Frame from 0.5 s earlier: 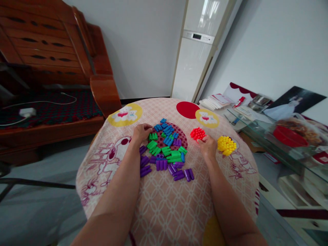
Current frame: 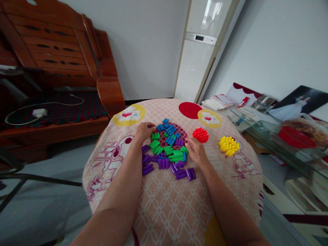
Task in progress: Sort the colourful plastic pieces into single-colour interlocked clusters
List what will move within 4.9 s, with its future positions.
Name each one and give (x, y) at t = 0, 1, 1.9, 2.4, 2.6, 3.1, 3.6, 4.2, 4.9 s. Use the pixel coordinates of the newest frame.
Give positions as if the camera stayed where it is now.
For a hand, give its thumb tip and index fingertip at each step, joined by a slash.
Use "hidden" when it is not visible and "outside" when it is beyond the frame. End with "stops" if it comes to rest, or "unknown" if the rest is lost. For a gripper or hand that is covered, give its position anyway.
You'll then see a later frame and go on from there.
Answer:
blue plastic piece: hidden hidden hidden hidden (179, 138) (187, 144) (208, 145) hidden hidden
left hand: (154, 129)/(155, 127) (170, 132)/(174, 126) (162, 143)/(166, 141) (166, 141)/(167, 139) (176, 138)/(176, 136) (184, 143)/(185, 142) (184, 136)/(186, 135) (157, 124)/(157, 120) (171, 136)/(177, 135)
right hand: (186, 144)/(183, 141) (185, 143)/(182, 138) (211, 145)/(211, 147) (218, 135)/(217, 142) (202, 139)/(201, 141) (190, 147)/(190, 147) (212, 147)/(211, 147) (199, 140)/(199, 144) (186, 144)/(186, 148)

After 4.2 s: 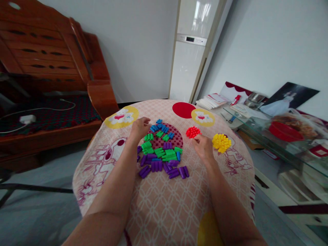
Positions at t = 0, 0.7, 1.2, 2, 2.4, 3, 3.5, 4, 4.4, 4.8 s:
blue plastic piece: hidden hidden (177, 142) (178, 142) (179, 143) (178, 142) (184, 147) (209, 139) (207, 146) (207, 146)
left hand: (149, 125)/(150, 121) (165, 136)/(171, 135) (173, 144)/(177, 140) (156, 137)/(161, 135) (153, 141)/(158, 138) (154, 142)/(158, 138) (153, 141)/(156, 140) stops
right hand: (192, 139)/(192, 142) (180, 144)/(180, 147) (177, 146)/(175, 141) (178, 144)/(178, 141) (187, 143)/(183, 143) (177, 144)/(179, 142) (184, 150)/(182, 146) (210, 141)/(209, 137) (208, 148)/(207, 144) (207, 150)/(205, 143)

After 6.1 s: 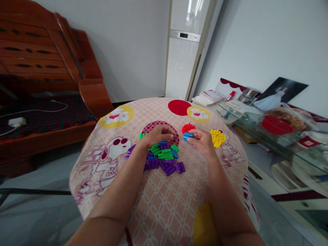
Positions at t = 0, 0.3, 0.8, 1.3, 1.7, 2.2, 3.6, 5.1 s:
blue plastic piece: (188, 136) (197, 142) (200, 144) hidden hidden hidden hidden hidden
left hand: (175, 138)/(175, 135) (171, 133)/(170, 133) (169, 133)/(169, 132) (168, 133)/(168, 132) (159, 136)/(159, 134) (162, 142)/(163, 139) (178, 140)/(181, 135) (180, 136)/(183, 131)
right hand: (187, 139)/(187, 134) (200, 146)/(195, 144) (202, 149)/(203, 149) (199, 151)/(200, 136) (200, 151)/(198, 136) (200, 146)/(201, 134) (206, 132)/(200, 133) (205, 133)/(200, 136)

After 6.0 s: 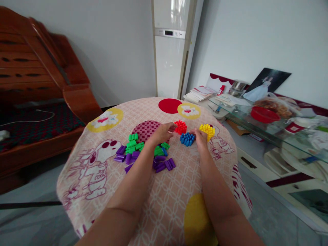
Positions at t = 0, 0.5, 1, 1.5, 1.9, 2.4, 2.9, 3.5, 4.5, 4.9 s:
blue plastic piece: hidden (162, 141) (180, 137) (183, 142) hidden hidden hidden hidden hidden hidden
blue plastic piece: (165, 152) (165, 152) (165, 152) (165, 152) (165, 152) (169, 152) (177, 137) hidden hidden hidden
blue plastic piece: hidden hidden hidden hidden hidden hidden hidden hidden (143, 156) (155, 157)
left hand: (171, 135)/(177, 129) (161, 144)/(161, 143) (178, 140)/(181, 139) (180, 144)/(182, 141) (168, 142)/(171, 139) (165, 153)/(170, 151) (177, 140)/(175, 138) (165, 129)/(166, 125) (139, 159)/(140, 156) (154, 162)/(152, 159)
right hand: (195, 129)/(190, 132) (195, 129)/(190, 132) (195, 129)/(191, 132) (195, 129)/(190, 132) (195, 129)/(191, 132) (195, 129)/(190, 132) (195, 129)/(191, 132) (195, 129)/(190, 132) (195, 146)/(190, 144) (171, 161)/(167, 159)

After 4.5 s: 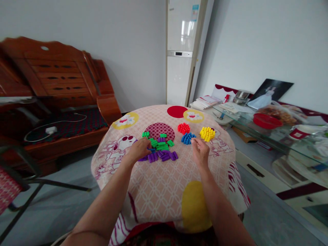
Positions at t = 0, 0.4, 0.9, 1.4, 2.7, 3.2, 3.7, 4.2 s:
blue plastic piece: (152, 149) (162, 149) (182, 149) (191, 142) hidden hidden hidden hidden
purple plastic piece: hidden hidden hidden hidden (200, 145) (209, 144) stops
purple plastic piece: (174, 156) (174, 156) (174, 156) (174, 156) (174, 156) (174, 156) (179, 151) (190, 152)
left hand: (149, 150)/(150, 148) (160, 152)/(159, 151) (166, 157)/(169, 153) (165, 157)/(168, 152) (156, 150)/(159, 149) (160, 151)/(163, 149) (176, 153)/(178, 153) (187, 155)/(189, 154)
right hand: (194, 141)/(191, 140) (174, 151)/(171, 150) (184, 149)/(183, 148) (194, 143)/(190, 141) (199, 146)/(200, 147) (207, 144)/(208, 146) (208, 144)/(210, 144) (188, 156)/(189, 151)

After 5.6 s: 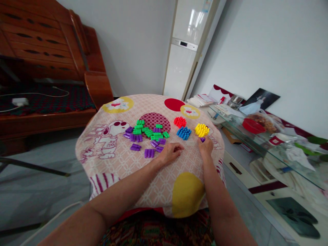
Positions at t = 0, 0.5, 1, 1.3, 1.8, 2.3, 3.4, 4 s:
purple plastic piece: (202, 139) (207, 142) (207, 144) (207, 144) (207, 144) hidden (207, 144) (207, 144)
purple plastic piece: (203, 140) (208, 143) (208, 146) (208, 147) (208, 146) hidden (208, 147) (208, 147)
left hand: (180, 153)/(184, 151) (180, 153)/(183, 151) (169, 141)/(174, 138) (133, 127)/(135, 124) (153, 136)/(151, 133) (162, 134)/(162, 133) (174, 145)/(174, 143) (163, 138)/(166, 136)
right hand: (199, 139)/(202, 139) (205, 142)/(207, 139) (215, 143)/(213, 143) (215, 143)/(212, 143) (215, 144)/(212, 143) (204, 140)/(202, 139) (214, 150)/(214, 151) (211, 148)/(211, 149)

